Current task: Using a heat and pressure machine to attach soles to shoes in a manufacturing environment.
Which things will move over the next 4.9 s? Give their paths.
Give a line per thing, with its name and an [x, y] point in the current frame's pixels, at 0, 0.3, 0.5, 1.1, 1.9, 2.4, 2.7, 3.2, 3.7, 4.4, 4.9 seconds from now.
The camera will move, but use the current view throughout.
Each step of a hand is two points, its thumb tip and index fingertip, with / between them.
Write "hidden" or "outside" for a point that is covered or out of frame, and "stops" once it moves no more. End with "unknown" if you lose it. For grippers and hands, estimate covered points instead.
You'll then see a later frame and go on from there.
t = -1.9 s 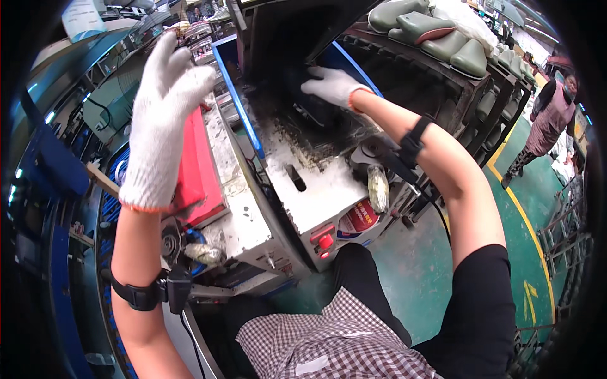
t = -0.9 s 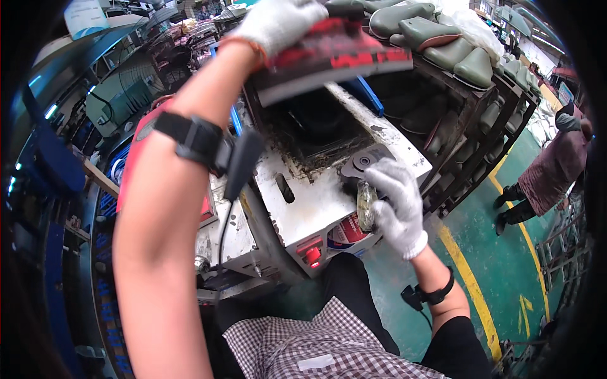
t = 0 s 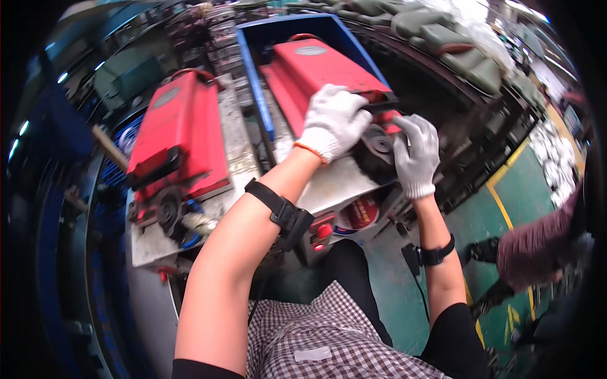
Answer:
left hand: [367, 114]/[365, 103] [269, 149]/[271, 125] [158, 160]/[154, 161] [180, 166]/[167, 163] [179, 162]/[169, 160] [179, 160]/[169, 161] [180, 162]/[170, 161] [179, 161]/[169, 161] [180, 161]/[169, 160] [181, 157]/[172, 159] [185, 158]/[177, 156]
right hand: [402, 137]/[398, 119] [294, 194]/[281, 179] [190, 228]/[179, 205] [189, 217]/[185, 203] [191, 220]/[187, 204] [191, 221]/[187, 203] [188, 221]/[183, 195] [188, 221]/[184, 195] [188, 220]/[184, 197] [189, 220]/[184, 194] [189, 220]/[184, 190]

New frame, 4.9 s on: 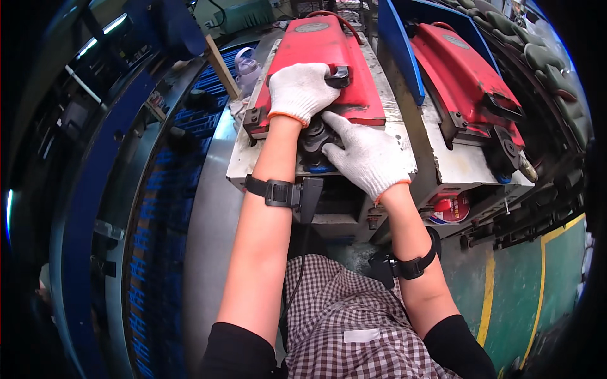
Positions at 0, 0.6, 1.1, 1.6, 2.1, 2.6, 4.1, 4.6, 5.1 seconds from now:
black leather shoe on a green last: hidden hidden hidden hidden hidden hidden [308, 76] [315, 73] [205, 131]
red press lid with black handle: [318, 66] [318, 66] [318, 66] [318, 66] [318, 66] [321, 63] [319, 12] outside outside
left hand: [336, 85]/[323, 81] [334, 87]/[325, 79] [335, 82]/[321, 81] [330, 86]/[318, 80] [335, 82]/[320, 81] [306, 121]/[294, 95] outside [240, 62]/[220, 27] [191, 166]/[221, 134]
right hand: [329, 146]/[331, 114] [329, 146]/[331, 115] [328, 147]/[330, 119] [326, 147]/[328, 119] [329, 144]/[329, 113] [349, 140]/[339, 123] [314, 77]/[325, 57] [331, 52]/[328, 55] [241, 120]/[225, 94]

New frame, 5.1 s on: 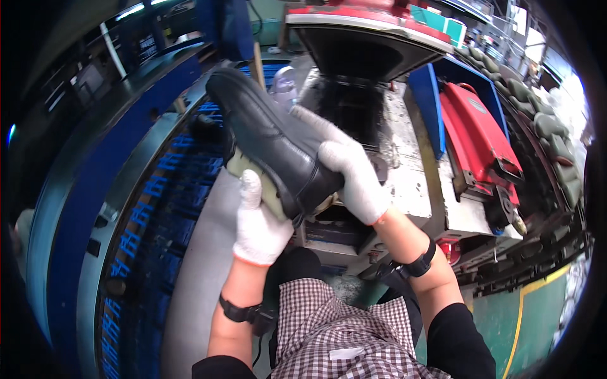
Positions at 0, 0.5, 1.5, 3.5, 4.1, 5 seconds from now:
black leather shoe on a green last: [273, 142] [198, 209] [215, 119] stops
red press lid with black handle: [365, 36] [365, 36] [365, 36] [373, 47] [360, 103] [359, 101]
metal locking latch with taped handle: [372, 171] [372, 171] [372, 171] [372, 171] [346, 175] [362, 166]
left hand: [241, 172]/[272, 148] [187, 206]/[192, 201] [153, 215]/[135, 217] [390, 3]/outside [383, 140]/[365, 142] [453, 182]/[459, 160]
right hand: [318, 144]/[294, 112] [405, 147]/[394, 128] [417, 173]/[414, 157] [401, 132]/[397, 118] [333, 198]/[301, 184] [513, 213]/[511, 214]

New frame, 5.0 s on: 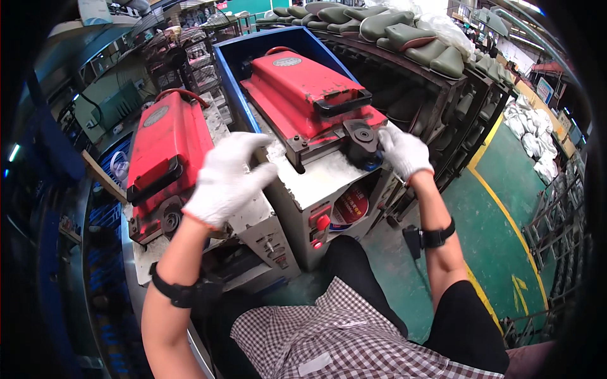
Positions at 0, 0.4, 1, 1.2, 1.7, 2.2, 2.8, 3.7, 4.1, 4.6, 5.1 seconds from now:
black leather shoe on a green last: hidden hidden [304, 99] [319, 92] [229, 204] [146, 306] [131, 334] [112, 325] [109, 316] stops
red press lid with black handle: [308, 95] [314, 84] [329, 24] [327, 19] [296, 34] stops
metal locking latch with taped handle: [366, 137] [367, 146] stops
left hand: [268, 169]/[262, 142] [317, 144]/[324, 114] [298, 11]/outside [300, 19]/outside [207, 232]/[228, 193] [147, 328]/[147, 287] [121, 330]/[123, 331] [121, 310]/[110, 331] [159, 313]/[138, 313] [205, 331]/[178, 314] [203, 338]/[183, 325]
right hand: [383, 134]/[383, 134] [371, 156]/[368, 148] [305, 104]/[315, 86] [325, 72]/[319, 87] [306, 203]/[267, 167] [186, 305]/[168, 275] [218, 210]/[203, 200] [219, 209]/[207, 199] [214, 215]/[202, 198] [199, 221]/[189, 198] [215, 235]/[193, 209]

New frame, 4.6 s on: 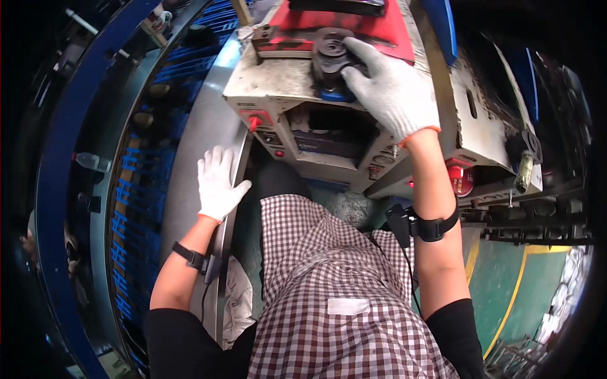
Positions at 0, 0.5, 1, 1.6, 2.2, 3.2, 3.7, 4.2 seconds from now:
black leather shoe on a green last: hidden hidden hidden hidden hidden [131, 247] [218, 110] [444, 60]
left hand: [244, 184]/[231, 152] [238, 190]/[228, 165] [243, 197]/[233, 168] [244, 194]/[234, 167] [249, 191]/[235, 168] [130, 247]/[131, 248] [190, 172]/[214, 146] unknown
right hand: [349, 69]/[351, 42] [356, 96]/[350, 54] [366, 113]/[355, 65] [376, 110]/[366, 71] [390, 112]/[382, 81] [388, 116]/[382, 84] [299, 125]/[310, 59] [442, 51]/[457, 38]

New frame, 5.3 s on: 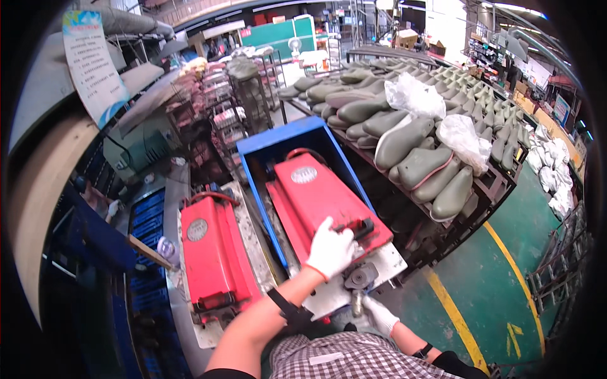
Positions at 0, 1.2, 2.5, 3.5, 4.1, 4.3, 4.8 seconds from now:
metal locking latch with taped handle: [359, 282] [363, 272] stops
left hand: [354, 242]/[344, 243] [283, 287]/[278, 273] [244, 301]/[239, 300] stops
right hand: [365, 298]/[355, 302] [382, 267]/[384, 263] [381, 255]/[381, 259] stops

